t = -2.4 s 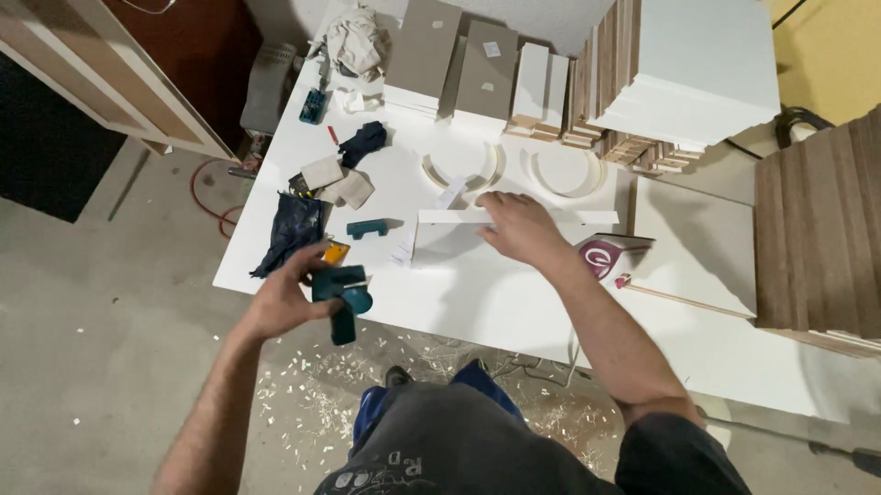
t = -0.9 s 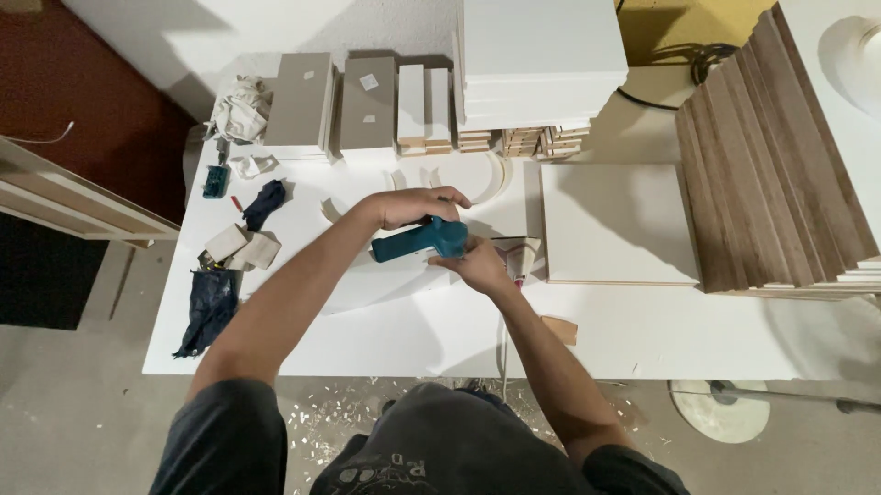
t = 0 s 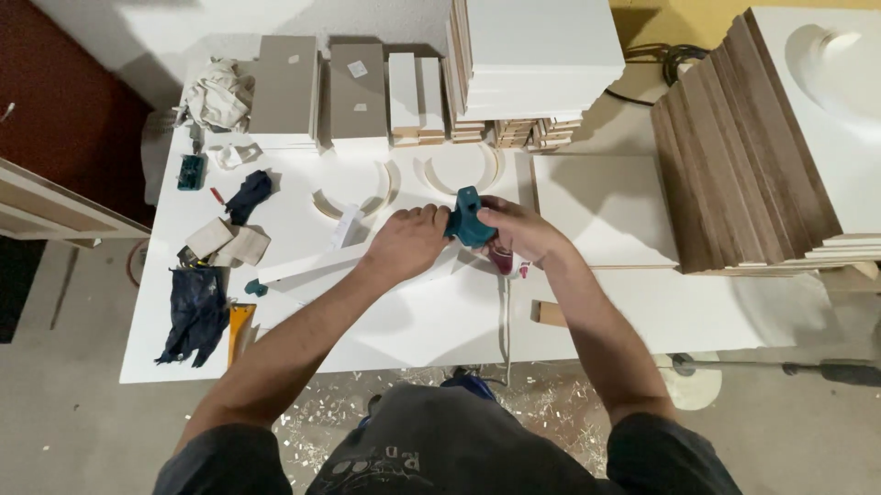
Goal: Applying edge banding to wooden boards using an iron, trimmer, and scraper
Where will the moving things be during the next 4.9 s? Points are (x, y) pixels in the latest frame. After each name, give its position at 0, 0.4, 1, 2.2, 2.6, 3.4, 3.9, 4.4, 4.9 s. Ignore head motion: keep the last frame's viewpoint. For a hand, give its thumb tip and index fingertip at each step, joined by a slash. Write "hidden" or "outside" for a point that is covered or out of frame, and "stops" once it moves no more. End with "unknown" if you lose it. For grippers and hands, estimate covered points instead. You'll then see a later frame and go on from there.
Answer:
teal T-shaped end cutter: (468, 220) (471, 220) (620, 329) (593, 318) stops
white square board: (337, 261) (343, 270) (400, 311) (412, 323) (421, 303) (406, 296) stops
small teal edge trimmer: (256, 287) (256, 287) (256, 287) (256, 287) (270, 273) (315, 399) (323, 389) (328, 383) (449, 378)
left hand: (447, 241)/(441, 214) (438, 255)/(429, 186) (385, 333)/(399, 322) (318, 404)/(310, 370) (270, 296)/(263, 273) (300, 386)/(331, 354) (397, 349)/(417, 334) stops
right hand: (476, 210)/(468, 199) (464, 205)/(471, 193) (634, 330)/(627, 342) (420, 383)/(421, 386) (431, 364)/(431, 371) (328, 400)/(353, 397) (328, 388)/(349, 390) (335, 376)/(356, 382) (452, 375)/(465, 382)

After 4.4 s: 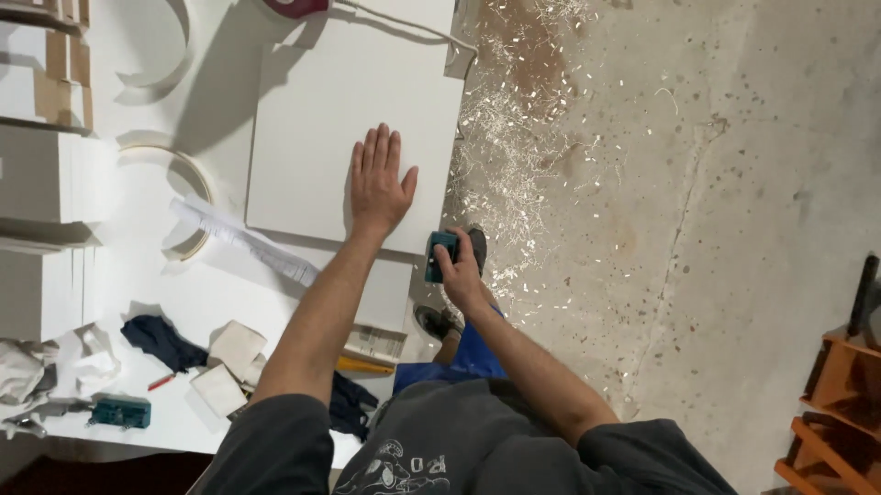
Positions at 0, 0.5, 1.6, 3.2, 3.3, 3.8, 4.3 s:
small teal edge trimmer: (440, 256) (468, 111) outside stops
brown sanding block: outside outside outside (402, 337) (417, 354) (451, 393) (431, 434)
folded sandpaper sheet: (374, 342) (374, 342) (374, 342) (396, 336) (405, 376) (442, 429) (410, 429)
left hand: (418, 167)/(398, 133) (424, 171)/(406, 135) (419, 159)/(404, 127) (386, 410)/(370, 393) (396, 435)/(383, 421) outside/(428, 482) (391, 441)/(403, 410)
right hand: (433, 248)/(446, 226) (465, 105)/(477, 91) outside (423, 340)/(405, 344) (441, 360)/(409, 363) (480, 407)/(438, 400) (427, 444)/(433, 429)

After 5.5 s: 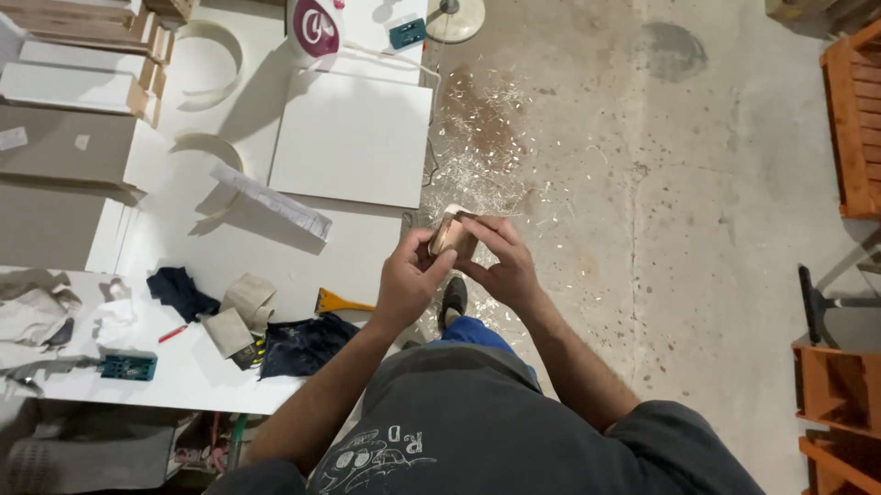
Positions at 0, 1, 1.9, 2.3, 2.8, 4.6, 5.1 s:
brown sanding block: (456, 239) (442, 246) (463, 211) (440, 211) (424, 209) (426, 204) (421, 220)
folded sandpaper sheet: (447, 231) (436, 244) (461, 204) (441, 199) (424, 197) (425, 195) (420, 213)
left hand: (454, 255)/(442, 234) (446, 244)/(442, 245) (414, 176)/(395, 157) (401, 140)/(382, 119) stops
right hand: (454, 256)/(467, 221) (447, 258)/(442, 225) (469, 186)/(465, 173) (434, 208)/(440, 191) (416, 203)/(421, 187) (427, 191)/(419, 171) (419, 210)/(417, 188)

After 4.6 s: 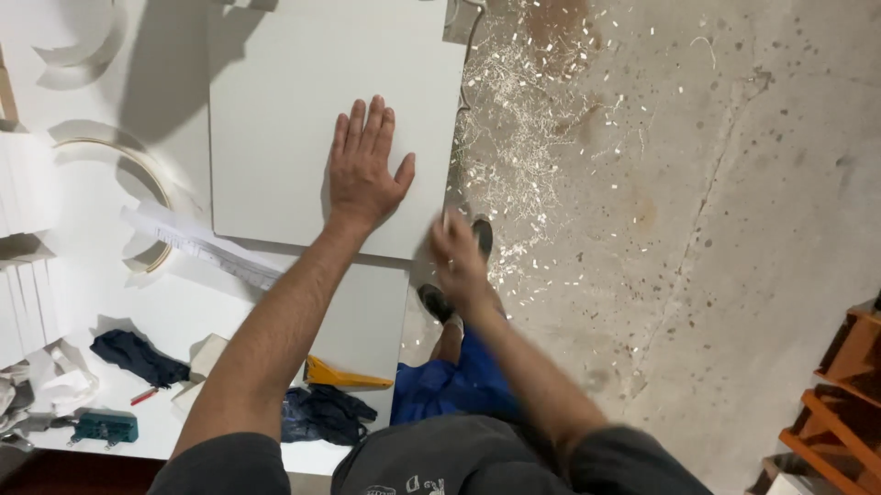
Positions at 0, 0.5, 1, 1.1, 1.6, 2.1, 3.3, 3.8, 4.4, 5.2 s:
brown sanding block: (446, 234) (437, 255) (431, 272) (395, 298) (355, 301) stops
folded sandpaper sheet: (445, 227) (437, 248) (431, 262) (391, 290) (377, 295) stops
yellow scraper: (339, 375) (339, 375) (339, 375) (339, 375) (339, 375) (415, 309) (431, 204) (448, 107) (529, 181) (412, 291)
left hand: (408, 154)/(387, 109) (408, 153)/(386, 110) (400, 153)/(381, 108) (398, 153)/(378, 107) (398, 158)/(382, 116) (398, 157)/(381, 114) (399, 155)/(383, 114) (397, 156)/(382, 115) (424, 149)/(420, 131) (526, 283)/(504, 281)
right hand: (448, 226)/(436, 197) (435, 248)/(434, 221) (418, 275)/(413, 259) (385, 311)/(380, 298) (323, 402)/(321, 362) (412, 317)/(405, 314) (431, 206)/(423, 207) (449, 105)/(441, 108) (530, 197)/(526, 183) (401, 361)/(405, 357)

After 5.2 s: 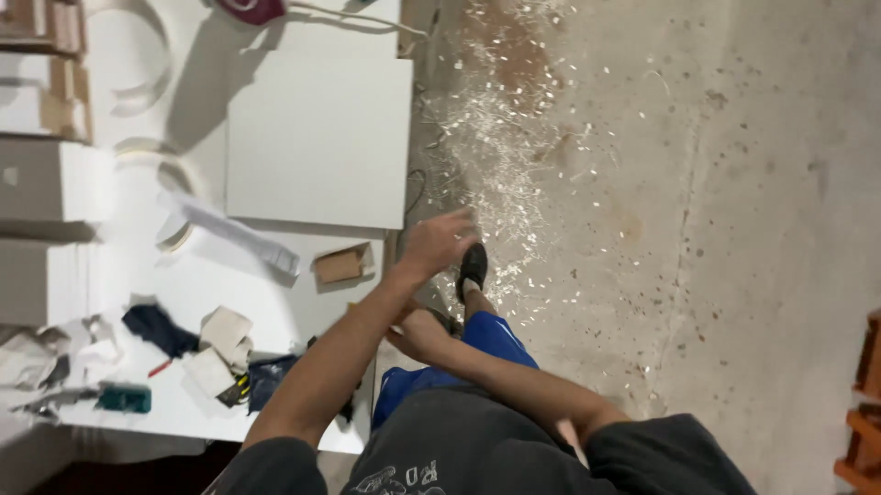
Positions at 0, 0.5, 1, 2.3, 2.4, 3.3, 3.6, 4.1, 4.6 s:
brown sanding block: (339, 265) (339, 265) (339, 265) (418, 253) (429, 255) (411, 194) (412, 161) (412, 125) (414, 155)
folded sandpaper sheet: (361, 258) (361, 258) (361, 258) (417, 254) (427, 256) (415, 191) (415, 157) (413, 122) (417, 153)
yellow scraper: (386, 254) (339, 311) stops
left hand: (480, 237)/(464, 241) (322, 186)/(324, 188) (333, 151)/(315, 128) (335, 149)/(318, 127) (334, 148)/(316, 125) (338, 148)/(314, 122) (341, 148)/(316, 121) (356, 155)/(338, 125) (357, 156)/(337, 125)
right hand: (381, 324)/(385, 322) (352, 264)/(346, 256) (400, 61)/(403, 51) (414, 242)/(411, 230) (436, 236)/(428, 228) (403, 205)/(405, 195) (407, 175)/(411, 164) (411, 124)/(410, 121) (406, 145)/(409, 134)

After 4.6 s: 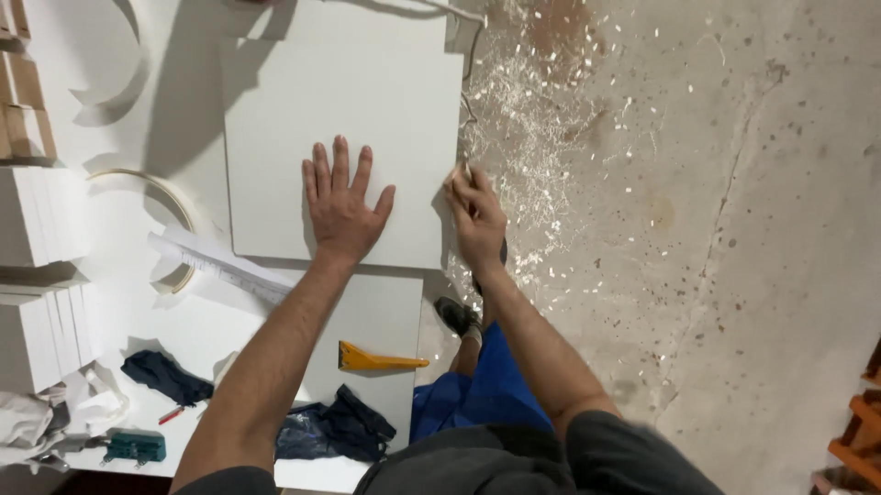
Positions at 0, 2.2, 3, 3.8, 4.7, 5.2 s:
brown sanding block: (461, 183) (443, 185) (437, 259) (444, 102) (378, 326) (378, 326)
folded sandpaper sheet: (463, 176) (441, 177) (440, 254) (445, 93) (402, 318) (402, 318)
right hand: (453, 173)/(457, 158) (439, 186)/(434, 177) (431, 252)/(418, 241) (447, 199)/(434, 186) (399, 168)/(441, 121) (409, 212)/(450, 178)

